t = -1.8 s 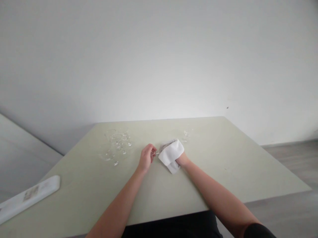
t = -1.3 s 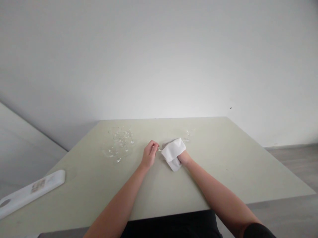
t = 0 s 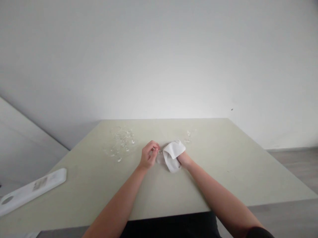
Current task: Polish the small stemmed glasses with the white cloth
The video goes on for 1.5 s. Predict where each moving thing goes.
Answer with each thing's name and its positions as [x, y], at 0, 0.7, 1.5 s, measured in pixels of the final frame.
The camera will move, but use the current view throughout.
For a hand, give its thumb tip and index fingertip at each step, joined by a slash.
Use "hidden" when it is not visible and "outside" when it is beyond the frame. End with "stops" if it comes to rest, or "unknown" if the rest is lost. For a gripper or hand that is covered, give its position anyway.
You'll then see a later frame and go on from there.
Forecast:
white cloth: [173, 155] [174, 162] [173, 163]
small clear stemmed glass: [164, 151] [168, 154] [165, 157]
right hand: [171, 146]/[169, 146] [167, 157]/[167, 156] [165, 162]/[164, 162]

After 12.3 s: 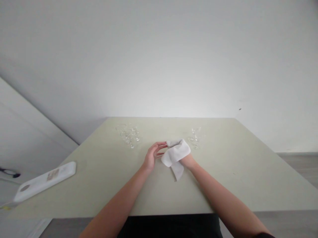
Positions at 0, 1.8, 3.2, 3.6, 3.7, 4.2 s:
white cloth: [176, 155] [174, 155] [177, 160] [180, 154] [178, 152] [172, 163]
small clear stemmed glass: [167, 149] [166, 150] [167, 156] [169, 143] [171, 144] [163, 149]
left hand: [159, 146]/[165, 146] [157, 142]/[159, 147] [158, 143]/[160, 150] [162, 145]/[161, 149] [169, 153]/[165, 152] [164, 152]/[163, 146]
right hand: [169, 152]/[170, 147] [171, 152]/[167, 150] [169, 162]/[169, 160] [176, 147]/[167, 146] [173, 151]/[171, 148] [163, 162]/[165, 164]

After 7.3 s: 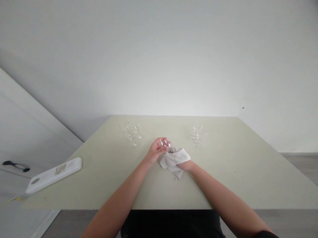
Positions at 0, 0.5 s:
right hand: [167, 157]/[166, 157] [170, 149]/[166, 151]

